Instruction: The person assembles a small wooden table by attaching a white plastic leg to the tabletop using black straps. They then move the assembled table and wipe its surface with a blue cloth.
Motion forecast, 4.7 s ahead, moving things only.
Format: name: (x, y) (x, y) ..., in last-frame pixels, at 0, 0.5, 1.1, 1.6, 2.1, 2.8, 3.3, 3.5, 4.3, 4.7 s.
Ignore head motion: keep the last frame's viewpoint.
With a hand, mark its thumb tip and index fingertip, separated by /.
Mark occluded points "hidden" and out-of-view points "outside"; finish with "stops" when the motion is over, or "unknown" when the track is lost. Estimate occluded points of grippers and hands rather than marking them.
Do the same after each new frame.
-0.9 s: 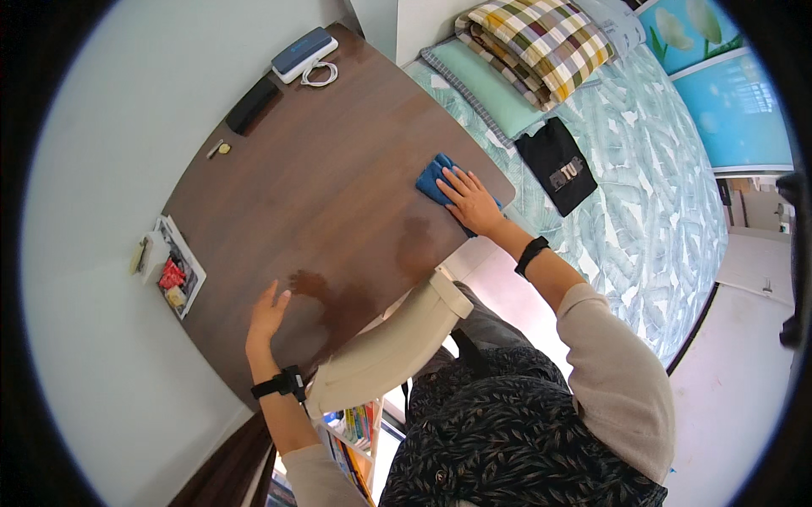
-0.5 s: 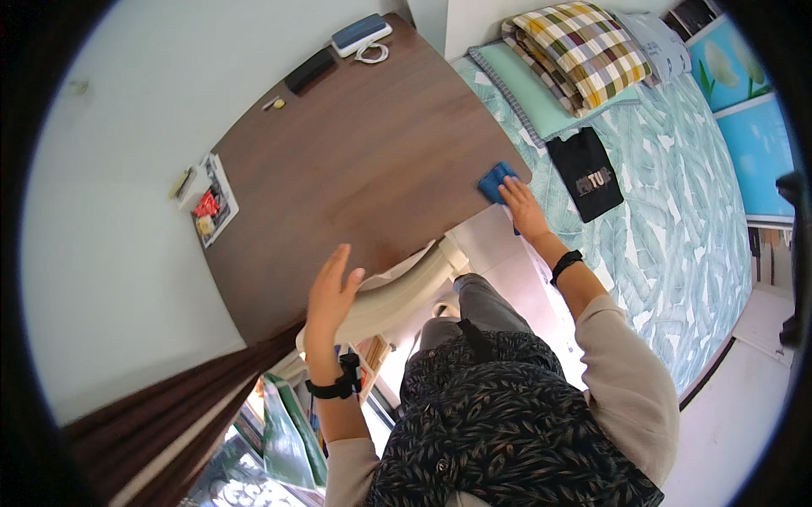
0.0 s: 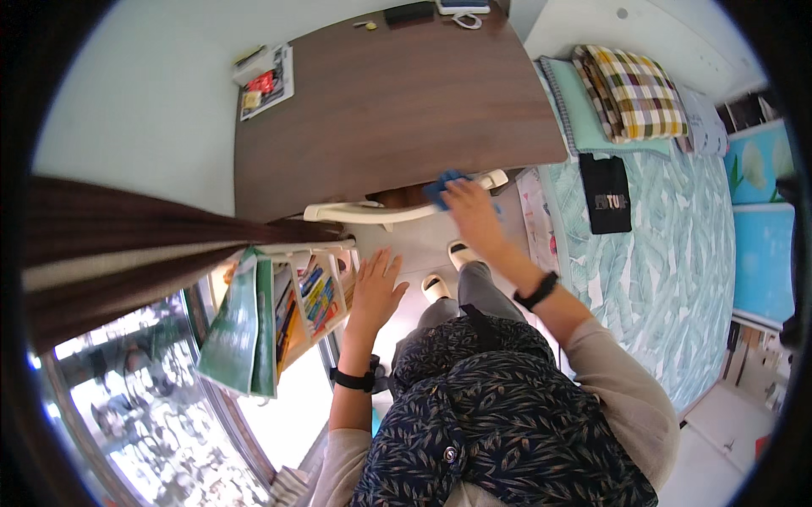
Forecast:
blue cloth: (449, 190) (471, 177) (394, 209) (382, 389) (379, 422) (382, 456) (391, 465) (383, 431) (432, 259) (539, 157)
left hand: (404, 284)/(397, 257) (412, 331)/(396, 314) (435, 362)/(414, 354) (379, 416)/(366, 400) (361, 448)/(356, 434) (396, 480)/(388, 464) (389, 482)/(382, 466) (379, 454)/(374, 439) (472, 295)/(425, 263) (543, 194)/(507, 162)
right hand: (450, 207)/(445, 190) (485, 190)/(474, 177) (416, 218)/(390, 219) (392, 393)/(370, 400) (336, 416)/(326, 415) (395, 471)/(377, 469) (390, 482)/(386, 474) (371, 441)/(368, 434) (439, 262)/(423, 254) (542, 151)/(538, 141)

